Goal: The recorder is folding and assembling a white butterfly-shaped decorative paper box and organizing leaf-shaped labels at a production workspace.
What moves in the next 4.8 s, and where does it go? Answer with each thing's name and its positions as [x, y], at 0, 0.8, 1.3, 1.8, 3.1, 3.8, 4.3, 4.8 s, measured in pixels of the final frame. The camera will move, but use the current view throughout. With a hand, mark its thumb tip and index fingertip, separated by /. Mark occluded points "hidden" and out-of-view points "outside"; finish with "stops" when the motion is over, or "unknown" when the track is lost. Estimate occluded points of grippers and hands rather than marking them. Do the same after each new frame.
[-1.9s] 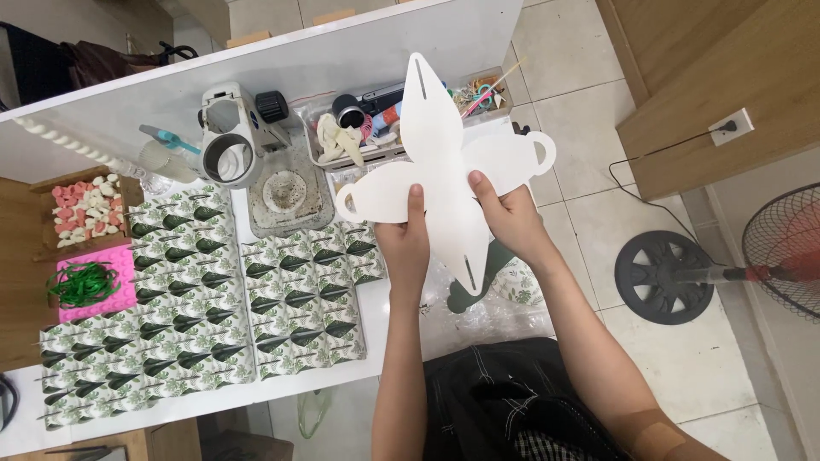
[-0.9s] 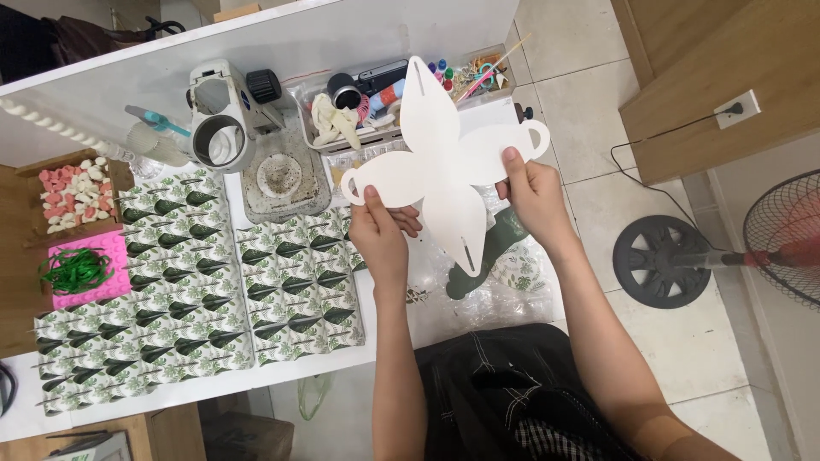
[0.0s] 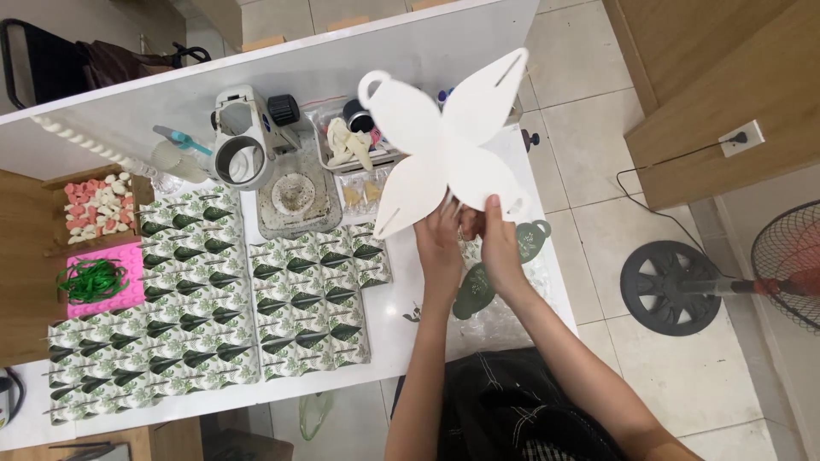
white butterfly-shaped paper box: [447, 147] [457, 199] [456, 198] [455, 200] [460, 188] [452, 183] [460, 230] [478, 180]
left hand: [446, 211]/[432, 192] [430, 200]/[439, 194] [426, 204]/[439, 205] [422, 204]/[440, 211] [411, 203]/[424, 207] [380, 203]/[397, 197] [470, 167]/[453, 183] [402, 171]/[393, 156]
right hand: [497, 198]/[465, 229] [487, 188]/[474, 199] [482, 191]/[472, 206] [484, 194]/[480, 220] [510, 180]/[506, 219] [550, 166]/[536, 201] [527, 185]/[552, 134] [533, 172]/[541, 164]

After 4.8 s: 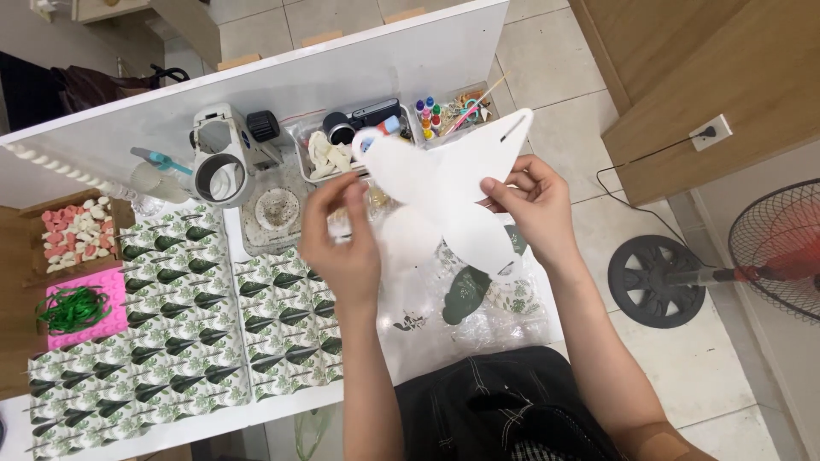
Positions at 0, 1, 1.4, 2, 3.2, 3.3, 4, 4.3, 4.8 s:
white butterfly-shaped paper box: [438, 192] [451, 181] [448, 184] [442, 196] [424, 195] [419, 198] [443, 267] stops
left hand: [357, 189]/[349, 176] [424, 196]/[430, 192] [417, 198]/[433, 212] [404, 210]/[422, 215] [364, 210]/[386, 210] [358, 211]/[381, 213] [416, 284]/[409, 280] [420, 304]/[407, 302] [410, 310]/[410, 306]
right hand: [488, 181]/[495, 174] [480, 177]/[473, 180] [482, 183]/[471, 203] [486, 184]/[483, 230] [526, 169]/[500, 171] [519, 173]/[499, 175] [493, 237]/[493, 224] [457, 195]/[457, 188] [396, 207]/[414, 194]

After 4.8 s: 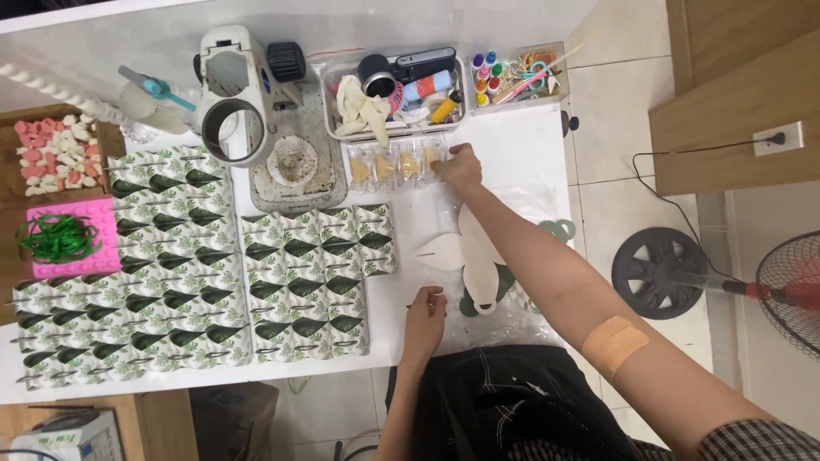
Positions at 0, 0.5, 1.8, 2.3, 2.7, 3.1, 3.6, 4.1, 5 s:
clear packet with yellow piece: [432, 158] [459, 152] [473, 249] [479, 256] [478, 248] stops
left hand: [442, 297]/[441, 290] [465, 233]/[454, 209] [448, 253]/[427, 254] [477, 259]/[415, 250] [469, 255]/[424, 250] [471, 257]/[458, 225] [488, 265]/[485, 227] [487, 266]/[490, 229] [430, 222]/[433, 223]
right hand: [434, 166]/[455, 153] [461, 161]/[476, 144] [482, 250]/[485, 236] [487, 255]/[515, 230] [516, 252]/[525, 248] [493, 264]/[503, 239] [496, 265]/[493, 238] [487, 255]/[490, 243] [473, 221]/[469, 205]

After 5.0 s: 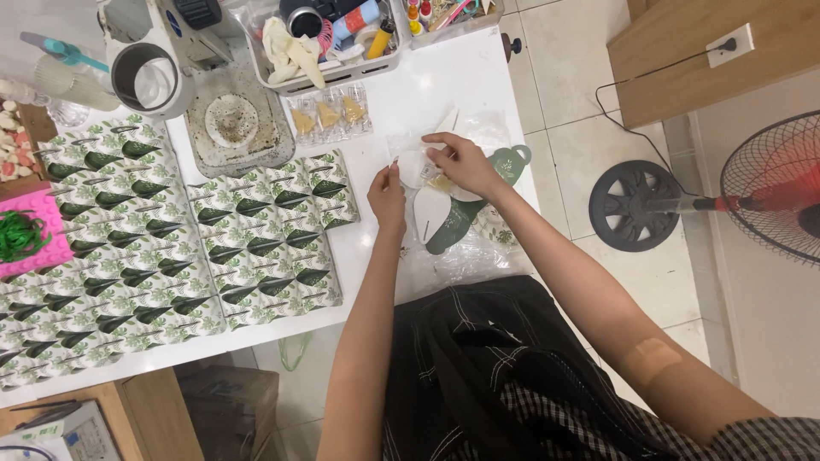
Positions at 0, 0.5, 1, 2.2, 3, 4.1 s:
left hand: [394, 166]/[397, 168] [399, 168]/[405, 169] [398, 165]/[403, 171] [403, 165]/[401, 172] [445, 186]/[439, 175] [437, 159]/[438, 137]
right hand: [430, 152]/[425, 138] [403, 156]/[406, 158] [401, 153]/[409, 158] [491, 146]/[508, 131] [479, 143]/[479, 139] [446, 154]/[440, 141]

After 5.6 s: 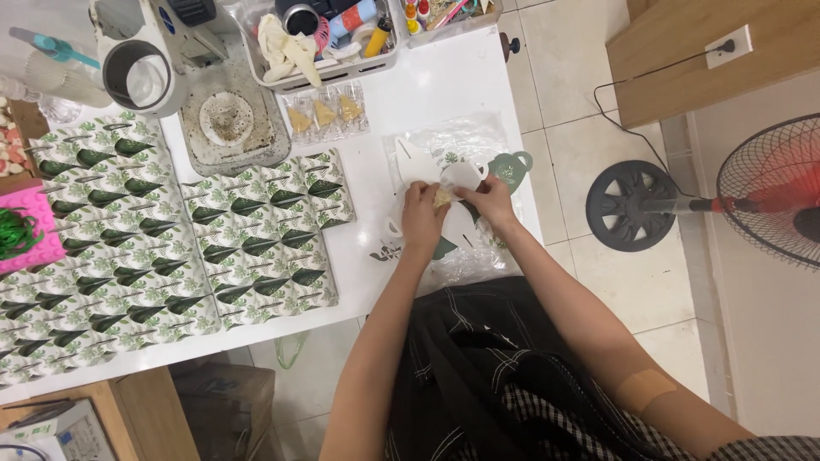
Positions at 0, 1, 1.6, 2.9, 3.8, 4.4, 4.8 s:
left hand: [448, 207]/[438, 185] [446, 215]/[420, 195] [450, 208]/[430, 170] [439, 207]/[431, 201] [394, 222]/[381, 214] [403, 229]/[390, 215] [428, 220]/[424, 197]
right hand: [456, 190]/[459, 185] [443, 194]/[461, 172] [447, 208]/[443, 185] [447, 200]/[446, 196] stops

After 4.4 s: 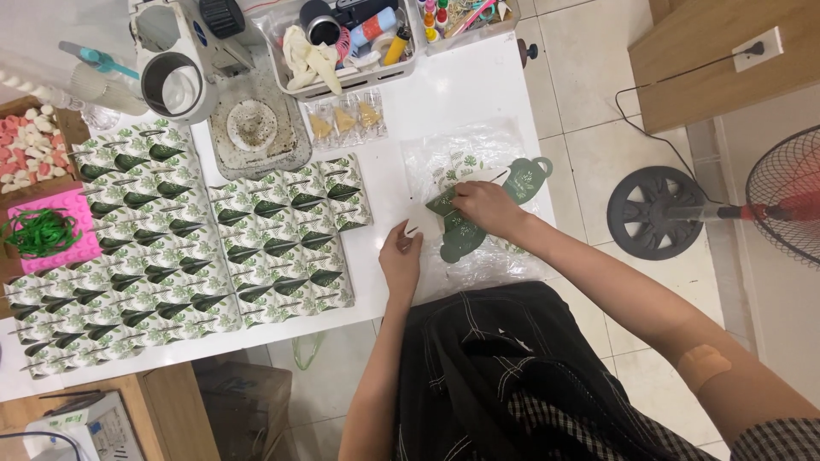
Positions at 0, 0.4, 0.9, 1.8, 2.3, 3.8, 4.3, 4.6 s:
left hand: [419, 235]/[407, 221] [444, 227]/[441, 204] [450, 220]/[446, 200] [456, 218]/[449, 198] [453, 212]/[443, 207] [442, 214]/[456, 200] stops
right hand: [461, 212]/[462, 208] [461, 208]/[461, 206] [463, 206]/[462, 203] [462, 207]/[453, 190] [462, 202]/[463, 200] [463, 197]/[467, 196] stops

